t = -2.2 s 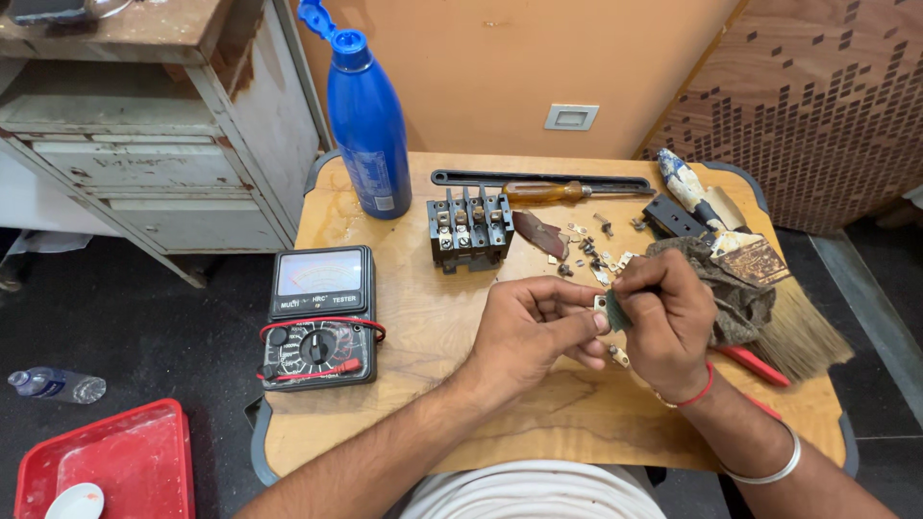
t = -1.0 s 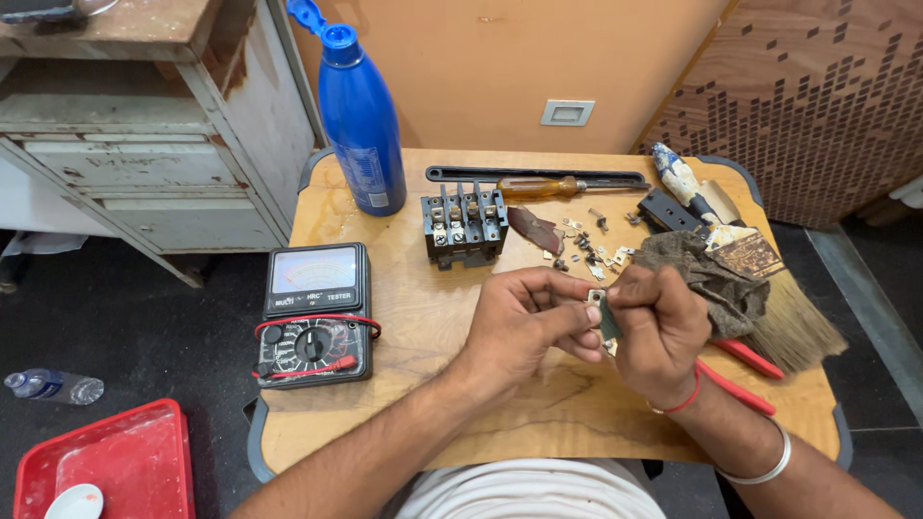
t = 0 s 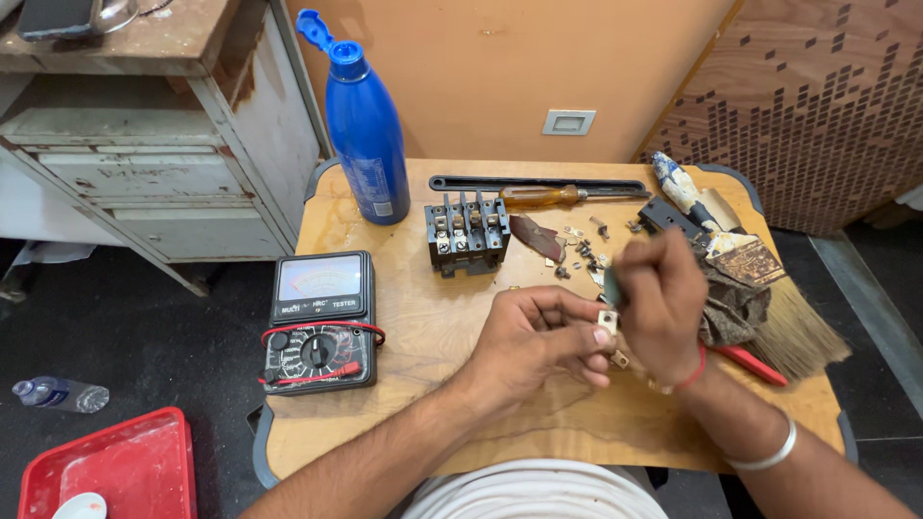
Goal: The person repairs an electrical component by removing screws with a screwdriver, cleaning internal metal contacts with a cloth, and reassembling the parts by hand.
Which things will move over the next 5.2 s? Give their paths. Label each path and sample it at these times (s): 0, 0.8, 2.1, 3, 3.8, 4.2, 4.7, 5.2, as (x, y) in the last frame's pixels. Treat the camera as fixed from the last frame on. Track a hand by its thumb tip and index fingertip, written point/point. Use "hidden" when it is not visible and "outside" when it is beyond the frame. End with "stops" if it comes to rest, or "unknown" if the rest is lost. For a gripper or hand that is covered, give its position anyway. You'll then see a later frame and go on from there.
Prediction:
small metal contact: (607, 323) (570, 280) (567, 283) (573, 288) (577, 290) (569, 285) stops
green sandpaper piece: (611, 287) (589, 285) (581, 288) stops
left hand: (597, 332)/(604, 320) (561, 287)/(571, 273) (555, 278)/(560, 297) (561, 281)/(570, 291) stops
right hand: (634, 263)/(633, 262) (591, 262)/(582, 267) (589, 263)/(582, 258) (598, 262)/(600, 257) (595, 258)/(622, 258) stops

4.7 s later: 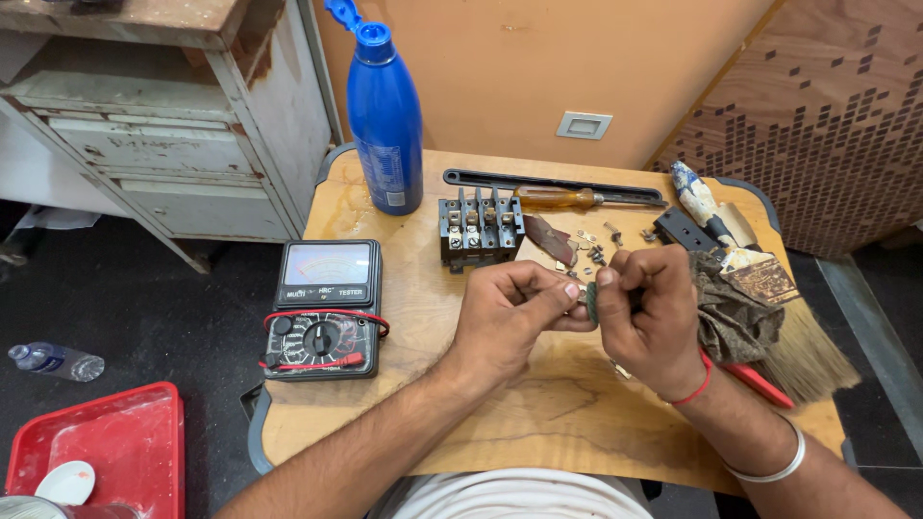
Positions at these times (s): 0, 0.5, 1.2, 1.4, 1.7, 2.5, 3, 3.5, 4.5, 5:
green sandpaper piece: (591, 301) (593, 297) (598, 288) (616, 273) (611, 298) (606, 289) (599, 288) (600, 285) (597, 305) (593, 300)
left hand: (573, 287)/(578, 296) (573, 286)/(579, 296) (577, 291)/(586, 298) (579, 292)/(590, 301) (577, 287)/(589, 294) (581, 296)/(592, 299) (578, 293)/(588, 291) (587, 306)/(593, 309) (580, 304)/(589, 311) (576, 299)/(585, 306)
right hand: (606, 269)/(636, 274) (609, 267)/(635, 274) (615, 260)/(643, 271) (635, 239)/(663, 252) (632, 272)/(661, 279) (624, 255)/(652, 275) (618, 256)/(648, 269) (614, 257)/(642, 268) (607, 274)/(635, 283) (606, 268)/(633, 281)

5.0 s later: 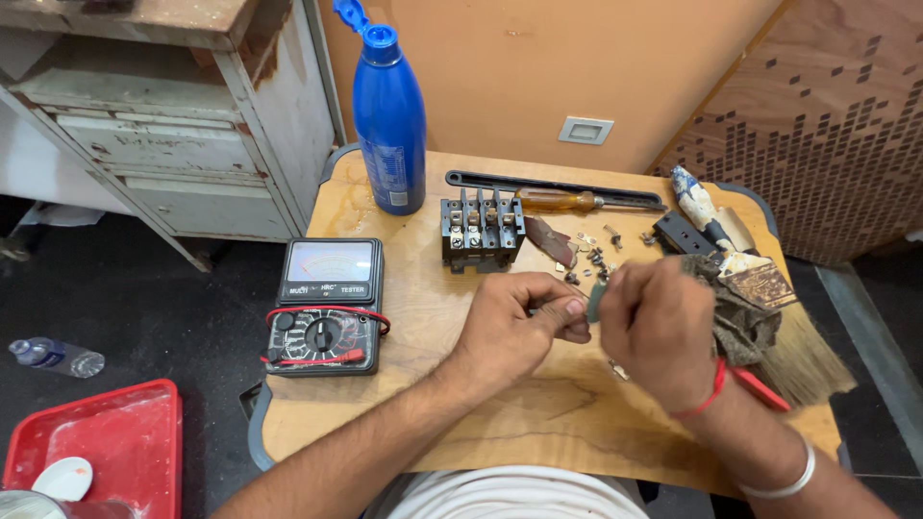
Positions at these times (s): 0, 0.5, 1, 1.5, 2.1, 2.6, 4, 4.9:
right hand: (607, 270)/(634, 282) (613, 271)/(640, 287) (609, 276)/(637, 292) (612, 274)/(640, 293) (612, 276)/(638, 292) (620, 269)/(649, 289) stops

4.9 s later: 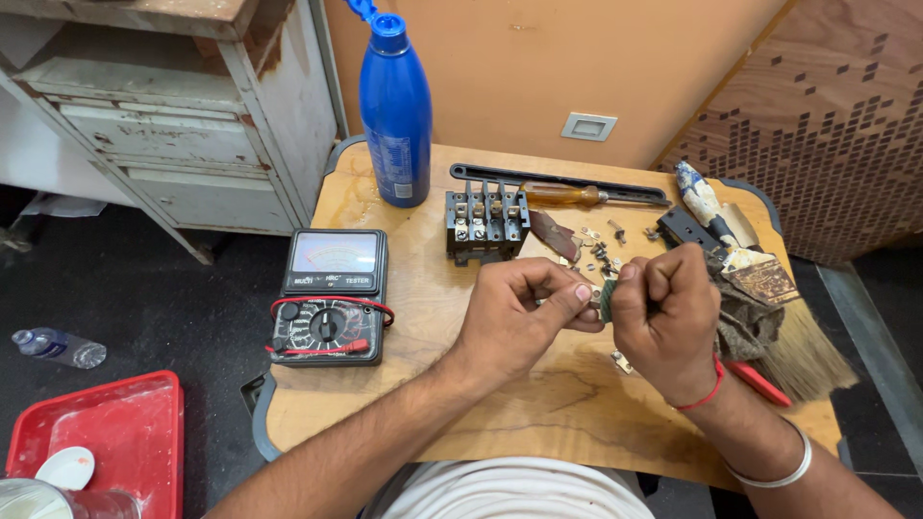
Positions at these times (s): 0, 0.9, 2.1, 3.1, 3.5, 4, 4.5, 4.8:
small metal contact: (596, 296) (593, 299) (600, 298) (587, 279) (585, 284) stops
green sandpaper piece: (607, 300) (604, 304) hidden (596, 293) (597, 294) (594, 303) stops
right hand: (626, 264)/(656, 288) (623, 267)/(655, 291) (621, 300)/(618, 298) (609, 275)/(612, 262) (613, 278)/(616, 270) (614, 277)/(612, 271) (614, 277)/(609, 275) (610, 279)/(607, 278)

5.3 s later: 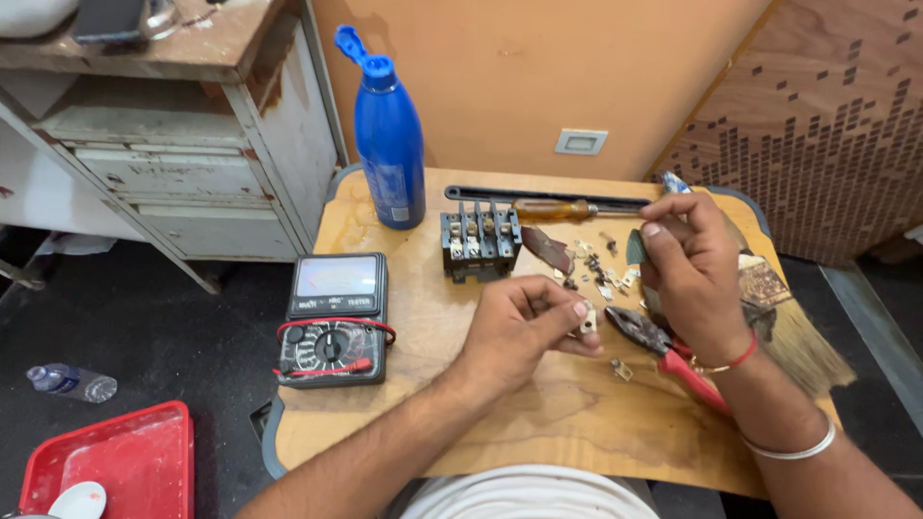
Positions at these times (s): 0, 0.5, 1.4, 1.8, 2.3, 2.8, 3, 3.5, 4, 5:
small metal contact: (588, 317) (589, 311) (577, 291) (578, 291) (581, 292) (588, 309) (578, 302) (588, 306) (589, 317) (589, 315)
green sandpaper piece: (636, 249) (603, 310) (589, 310) (588, 302) (591, 297) (599, 296) (590, 308) (600, 297) (597, 306) (596, 303)
left hand: (580, 306)/(585, 315) (580, 301)/(587, 308) (572, 297)/(578, 297) (569, 295)/(574, 297) (572, 297)/(577, 299) (578, 305)/(583, 306) (574, 298)/(579, 300) (577, 308)/(584, 303) (583, 310)/(584, 307) (582, 313)/(583, 312)
right hand: (650, 235)/(651, 225) (612, 291)/(600, 290) (601, 282)/(587, 277) (603, 278)/(593, 272) (608, 273)/(600, 269) (617, 269)/(605, 261) (613, 274)/(602, 266) (615, 271)/(608, 263) (611, 281)/(613, 270) (610, 277)/(621, 270)

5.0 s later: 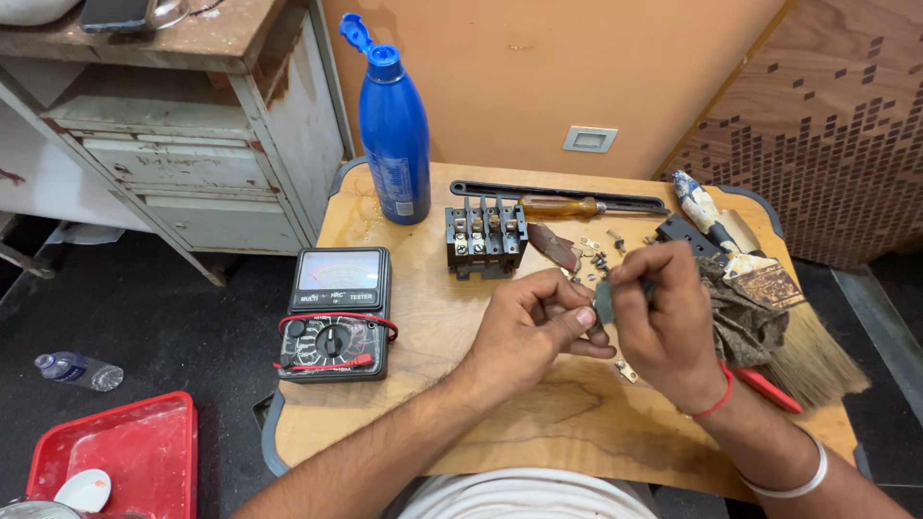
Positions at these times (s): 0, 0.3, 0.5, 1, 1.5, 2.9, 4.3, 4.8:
small metal contact: (596, 314) (595, 308) (594, 312) (582, 301) (580, 299) (575, 289) (592, 290) (578, 288)
green sandpaper piece: (603, 303) (607, 304) (604, 304) (595, 299) (591, 296) (587, 296) (602, 301) (594, 275)
left hand: (589, 313)/(590, 311) (586, 308)/(590, 308) (590, 309)/(591, 311) (577, 294)/(577, 302) (574, 295)/(580, 297) (572, 294)/(575, 299) (583, 292)/(588, 292) (569, 286)/(576, 290)
right hand: (618, 276)/(630, 269) (624, 279)/(637, 273) (620, 281)/(634, 274) (610, 276)/(622, 261) (608, 278)/(605, 266) (603, 267)/(605, 258) (612, 280)/(601, 293) (604, 268)/(593, 259)

